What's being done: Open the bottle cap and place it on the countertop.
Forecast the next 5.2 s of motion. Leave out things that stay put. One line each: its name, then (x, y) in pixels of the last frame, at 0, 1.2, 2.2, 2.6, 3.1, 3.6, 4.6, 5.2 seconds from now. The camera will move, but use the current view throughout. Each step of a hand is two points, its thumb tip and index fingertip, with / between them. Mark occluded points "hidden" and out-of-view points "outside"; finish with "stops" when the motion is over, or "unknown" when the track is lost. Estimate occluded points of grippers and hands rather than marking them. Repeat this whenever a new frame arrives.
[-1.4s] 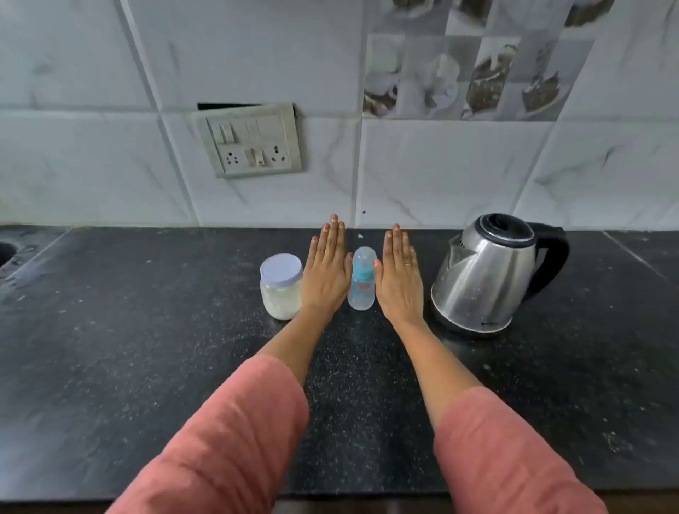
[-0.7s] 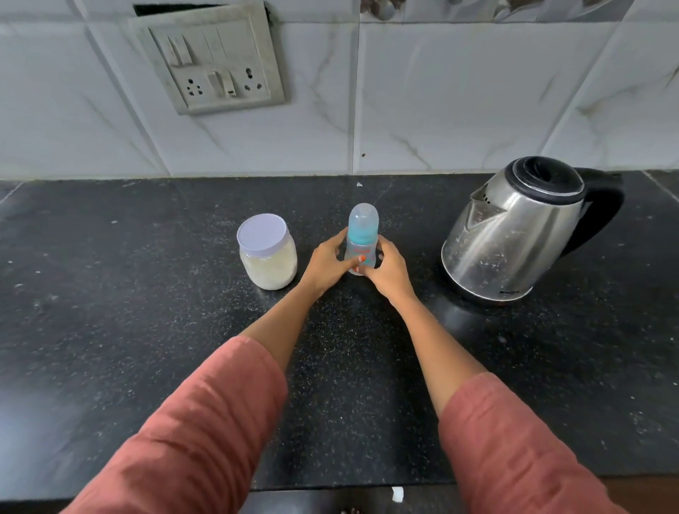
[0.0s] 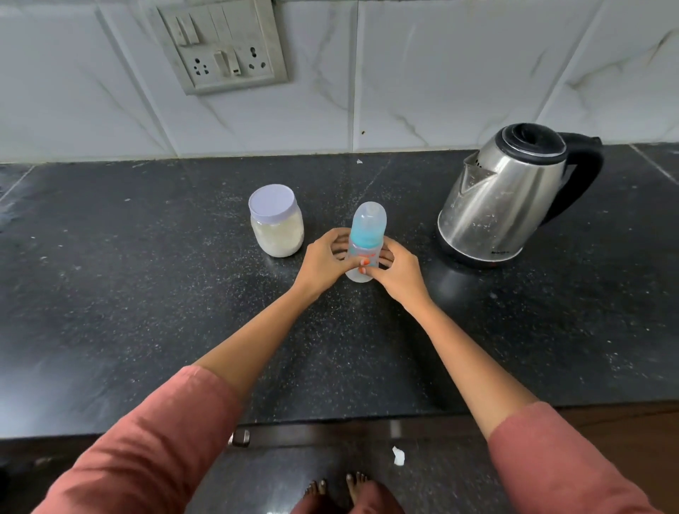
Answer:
clear printed baby bottle: (363, 262) (368, 323) (368, 322) (370, 326) (369, 325) (370, 325) (370, 324) (373, 313)
blue bottle cap with clear cover: (368, 226) (374, 291) (371, 292) (372, 292) (368, 298) (370, 300) (373, 292) (464, 278)
left hand: (367, 259)/(353, 230) (384, 330)/(368, 285) (385, 329)/(374, 294) (382, 328)/(372, 292) (382, 330)/(370, 293) (382, 329)/(369, 290) stops
right hand: (359, 267)/(373, 236) (381, 326)/(390, 276) (368, 315)/(365, 276) (354, 318)/(360, 267) (371, 322)/(353, 293) (381, 311)/(352, 295) (375, 304)/(360, 266) (458, 286)/(465, 248)

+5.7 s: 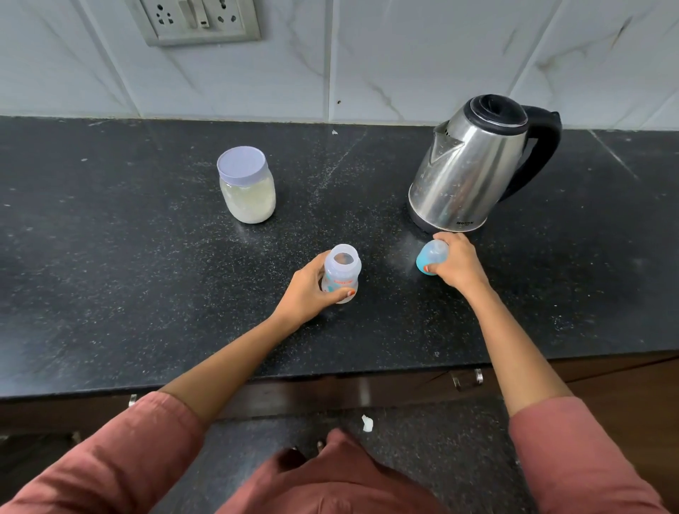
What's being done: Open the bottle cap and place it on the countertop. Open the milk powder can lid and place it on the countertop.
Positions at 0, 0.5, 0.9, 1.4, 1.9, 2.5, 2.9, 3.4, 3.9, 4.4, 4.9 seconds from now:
clear jar of milk powder: (248, 194) (248, 194) (248, 194) (247, 194) (239, 222) (238, 281) (238, 284) (233, 283) stops
round lavender jar lid: (242, 164) (242, 164) (242, 164) (243, 166) (234, 191) (231, 253) (233, 257) (224, 255) stops
left hand: (351, 292)/(342, 253) (324, 282)/(312, 237) (249, 214)/(215, 187) (253, 207)/(231, 174) (246, 240)/(223, 193) (245, 304)/(222, 248) (250, 306)/(225, 250) (252, 296)/(228, 242) (249, 295)/(226, 242) (249, 296)/(231, 251) (253, 295)/(231, 241)
right hand: (426, 270)/(435, 236) (375, 218)/(381, 190) (274, 199)/(279, 167) (254, 204)/(257, 167) (249, 236)/(251, 189) (244, 296)/(252, 241) (247, 301)/(250, 243) (204, 288)/(227, 227) (219, 286)/(218, 242) (233, 294)/(217, 250) (196, 284)/(232, 238)

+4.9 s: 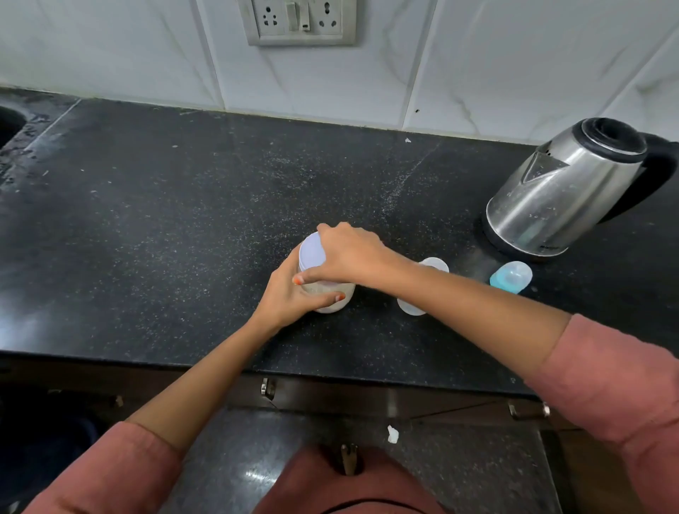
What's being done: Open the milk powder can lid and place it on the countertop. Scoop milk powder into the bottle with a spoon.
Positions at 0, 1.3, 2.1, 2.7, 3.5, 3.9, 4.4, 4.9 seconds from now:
clear jar of milk powder: (326, 285) (329, 282) (328, 268) (330, 270) stops
round lavender jar lid: (323, 254) (322, 248) (332, 224) (338, 221) stops
right hand: (294, 278)/(324, 237) (324, 271)/(292, 226) (327, 243)/(321, 208) (341, 211)/(337, 203) (329, 250)/(322, 241) (338, 235)/(326, 232) (340, 237)/(346, 243) (330, 249)/(322, 249)

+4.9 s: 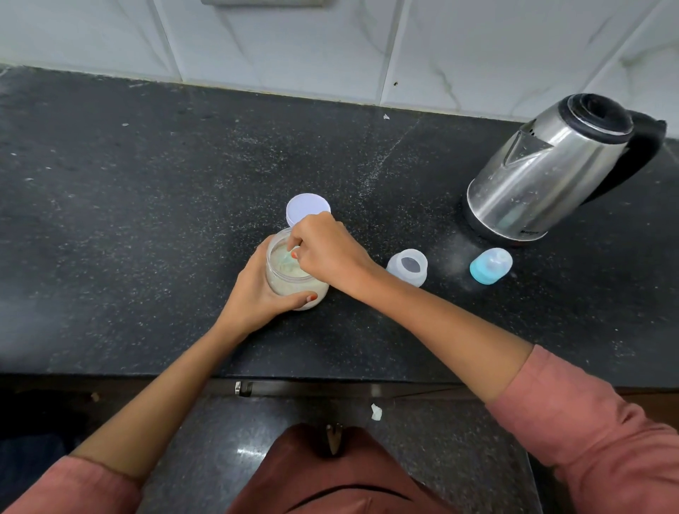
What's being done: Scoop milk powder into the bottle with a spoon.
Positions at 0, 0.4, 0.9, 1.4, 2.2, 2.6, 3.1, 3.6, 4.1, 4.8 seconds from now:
small light blue measuring spoon: (291, 256) (295, 260) (301, 267) (303, 269) (302, 271) (304, 271) (303, 264) (307, 269) (300, 273) (304, 260)
right hand: (299, 244)/(291, 243) (308, 235)/(299, 238) (311, 247)/(300, 252) (307, 254)/(300, 260) (296, 257)/(291, 261) (299, 258)/(295, 264) (311, 240)/(307, 243) (308, 255)/(303, 256) (297, 260)/(293, 260) (325, 240)/(319, 240)

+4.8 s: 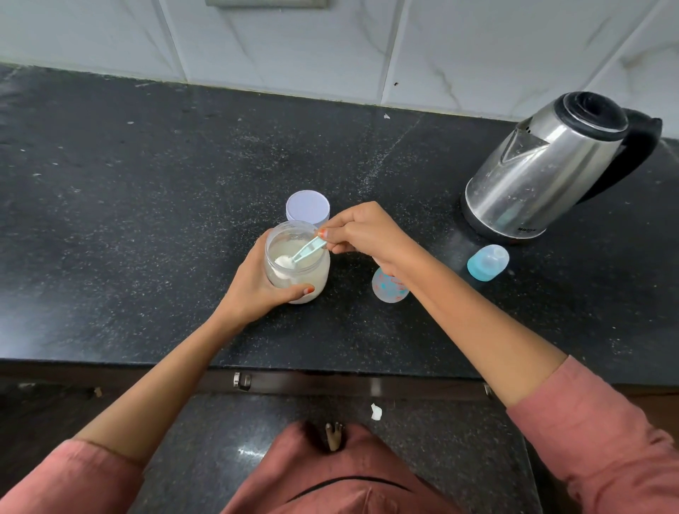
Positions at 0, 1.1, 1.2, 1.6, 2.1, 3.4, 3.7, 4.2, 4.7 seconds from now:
clear printed baby bottle: (392, 282) (392, 282) (392, 282) (397, 277) (395, 275) (258, 285) (252, 267) (258, 256) (259, 254)
small light blue measuring spoon: (301, 252) (316, 234) (317, 233) (311, 232) (314, 228) (314, 222) (307, 208) (295, 211) (285, 211)
left hand: (313, 290)/(298, 230) (315, 292)/(303, 269) (341, 301)/(332, 283) (401, 300)/(382, 252) (406, 294)/(395, 254) (291, 299)/(265, 251) (279, 277)/(255, 233) (283, 264)/(263, 225) (282, 260)/(263, 227)
right hand: (322, 234)/(316, 234) (344, 226)/(341, 222) (344, 225)/(342, 223) (342, 220)/(338, 219) (343, 214)/(340, 213) (344, 212)/(340, 210) (342, 199)/(338, 196) (328, 200)/(324, 195) (320, 223)/(320, 224)

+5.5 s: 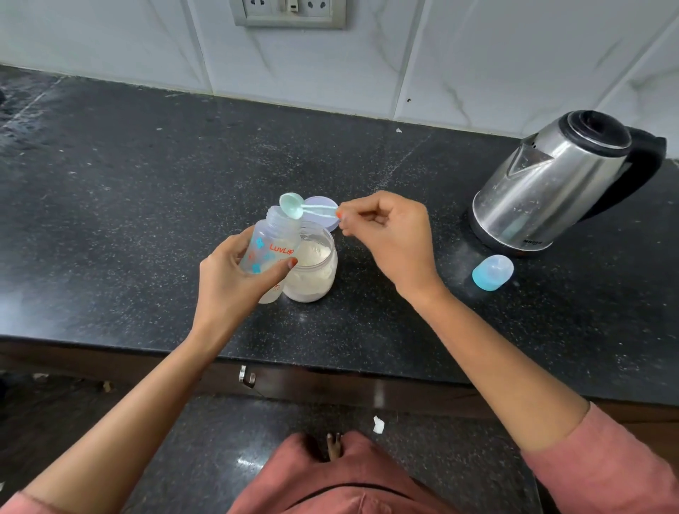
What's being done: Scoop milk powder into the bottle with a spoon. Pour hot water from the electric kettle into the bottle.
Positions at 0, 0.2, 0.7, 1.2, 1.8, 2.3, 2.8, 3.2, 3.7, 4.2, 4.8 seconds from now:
clear printed baby bottle: (272, 250) (269, 254) (257, 269) (260, 276) (311, 295) (404, 254) (454, 216) (463, 198) (453, 185) (429, 185) (419, 188)
small light blue measuring spoon: (309, 209) (324, 207) (304, 251) (308, 253) (301, 261) stops
steel electric kettle with black handle: (555, 182) (555, 182) (555, 182) (555, 182) (555, 182) (555, 182) (555, 182) (559, 180) (567, 168) (552, 146) (543, 144)
left hand: (293, 259)/(276, 225) (290, 262)/(271, 227) (281, 279)/(259, 242) (285, 287)/(262, 249) (328, 323)/(319, 272) (423, 278)/(408, 236) (467, 232)/(454, 197) (474, 213)/(464, 180) (465, 198)/(451, 167) (442, 201)/(427, 170) (431, 202)/(416, 171)
right hand: (341, 214)/(340, 213) (356, 209)/(355, 207) (316, 244)/(315, 244) (316, 251)/(314, 260) (370, 243)/(361, 237) (482, 221)/(479, 211) (657, 149)/(669, 143) (646, 141)/(626, 144) (666, 125)/(637, 133) (626, 87)/(613, 93) (590, 85)/(574, 92)

